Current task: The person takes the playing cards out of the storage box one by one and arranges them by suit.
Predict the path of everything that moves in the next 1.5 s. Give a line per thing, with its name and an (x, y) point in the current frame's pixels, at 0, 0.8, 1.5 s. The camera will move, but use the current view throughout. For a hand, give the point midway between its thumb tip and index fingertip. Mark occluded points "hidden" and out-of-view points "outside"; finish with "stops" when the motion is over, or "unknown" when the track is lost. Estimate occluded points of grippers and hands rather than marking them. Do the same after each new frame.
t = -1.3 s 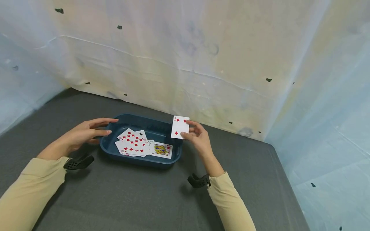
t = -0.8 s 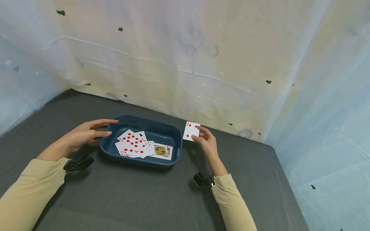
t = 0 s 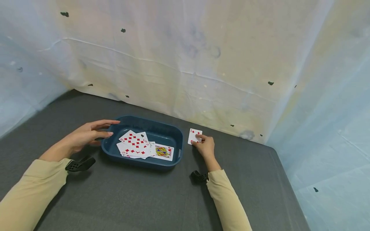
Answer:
right hand: (192, 139) (179, 124) (144, 125)

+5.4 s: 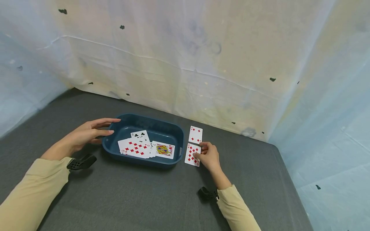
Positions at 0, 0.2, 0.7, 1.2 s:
right hand: (195, 150) (193, 148) (181, 131) (154, 131)

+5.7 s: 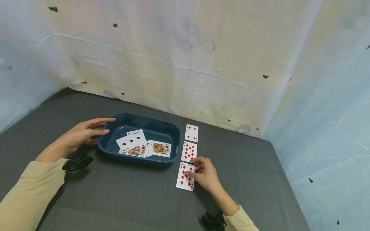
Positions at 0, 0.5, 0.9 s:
right hand: (187, 168) (180, 148) (162, 136)

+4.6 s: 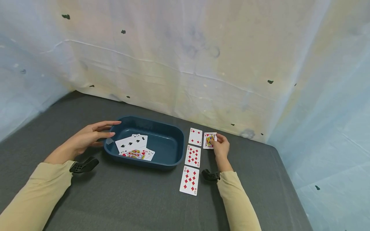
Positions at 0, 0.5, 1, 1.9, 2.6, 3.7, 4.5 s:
king of hearts card: (134, 153) (134, 153) (134, 153) (134, 153) (134, 153) (135, 152) (151, 142)
right hand: (212, 138) (212, 140) (201, 130) (163, 129) (138, 147) (142, 155) (155, 143)

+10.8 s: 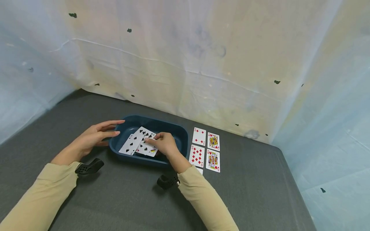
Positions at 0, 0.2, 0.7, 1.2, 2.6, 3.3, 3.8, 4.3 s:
jack of hearts card: (151, 150) (147, 151) (163, 149) (176, 146) (207, 169) (214, 183) stops
right hand: (146, 141) (146, 142) (160, 143) (175, 142) (206, 165) (213, 177) (211, 180) (208, 170)

